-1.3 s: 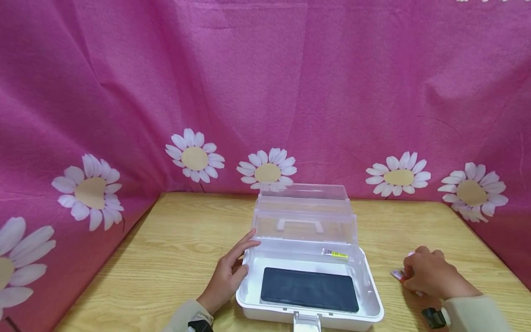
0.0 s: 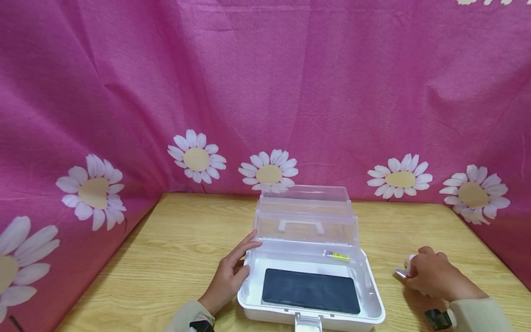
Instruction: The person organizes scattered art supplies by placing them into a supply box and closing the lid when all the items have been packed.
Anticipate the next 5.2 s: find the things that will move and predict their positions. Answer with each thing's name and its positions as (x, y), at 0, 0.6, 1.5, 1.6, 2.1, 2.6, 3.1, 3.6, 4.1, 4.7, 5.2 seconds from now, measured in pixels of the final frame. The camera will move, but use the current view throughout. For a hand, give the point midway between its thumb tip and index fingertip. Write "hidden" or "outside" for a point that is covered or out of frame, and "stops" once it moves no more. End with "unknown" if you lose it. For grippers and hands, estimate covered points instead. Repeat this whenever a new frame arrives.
orange paint tube: (402, 274) (400, 261) (372, 243) (371, 242) (351, 235) (343, 243) (342, 245) (342, 248) (339, 250) stops
right hand: (404, 276) (400, 262) (372, 249) (370, 247) (353, 240) (344, 247) stops

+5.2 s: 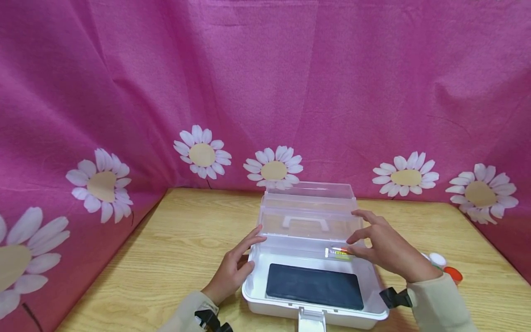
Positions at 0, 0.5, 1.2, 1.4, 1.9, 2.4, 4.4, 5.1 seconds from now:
ochre yellow paint tube: (421, 280) (421, 280) (421, 280) (421, 280) (421, 280) (421, 280) (414, 277) (411, 265)
right hand: (346, 245) (362, 239) (392, 249) (401, 254) (411, 263) (412, 267) (416, 276) unknown

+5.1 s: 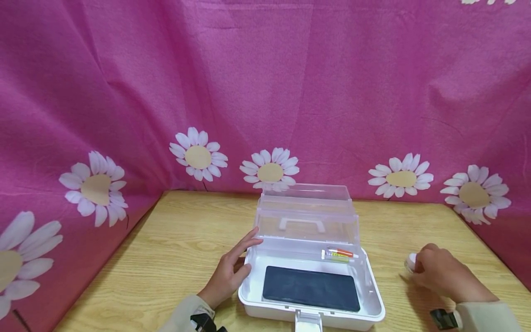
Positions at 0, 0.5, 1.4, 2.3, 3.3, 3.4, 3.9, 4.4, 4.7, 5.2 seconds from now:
ochre yellow paint tube: (406, 266) (403, 256) (380, 235) (356, 232) (348, 238) (347, 238) (346, 241) (343, 244) stops

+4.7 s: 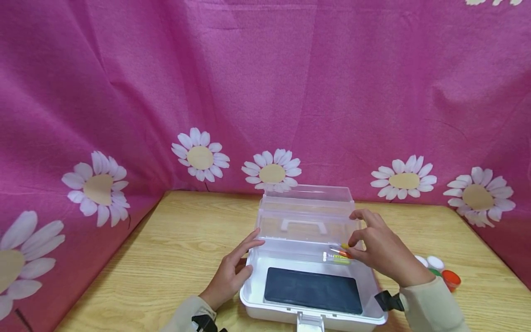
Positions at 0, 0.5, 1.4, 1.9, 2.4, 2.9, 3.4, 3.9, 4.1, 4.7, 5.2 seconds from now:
right hand: (347, 248) (347, 248) (347, 248) (347, 246) (349, 245) (353, 244) (362, 242) (374, 238) (380, 236) (401, 237) (406, 243)

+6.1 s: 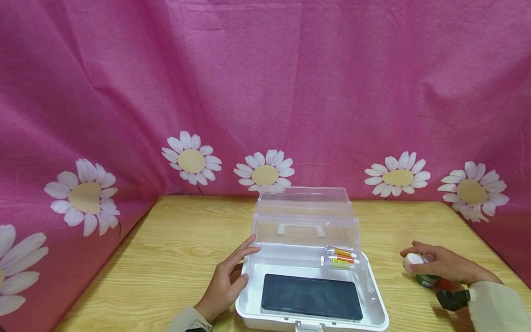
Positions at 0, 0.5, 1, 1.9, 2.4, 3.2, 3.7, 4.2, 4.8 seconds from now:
small white paint jar: (412, 263) (413, 262) (413, 262) (412, 259) (411, 255) (398, 235) (382, 217) (366, 207) (352, 210)
right hand: (401, 254) (401, 256) (401, 255) (401, 250) (400, 246) (388, 226) (373, 212) (357, 204) (345, 206)

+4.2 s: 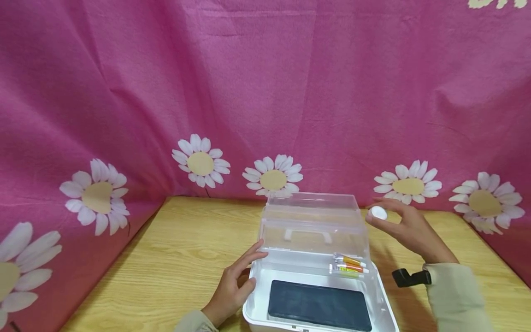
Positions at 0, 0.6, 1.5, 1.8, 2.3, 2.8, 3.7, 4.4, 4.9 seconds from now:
small white paint jar: (377, 215) (362, 217) (359, 221) stops
right hand: (367, 212) (354, 213) (350, 218) (350, 218) (352, 219) (352, 219) (353, 217) (368, 223) (387, 234)

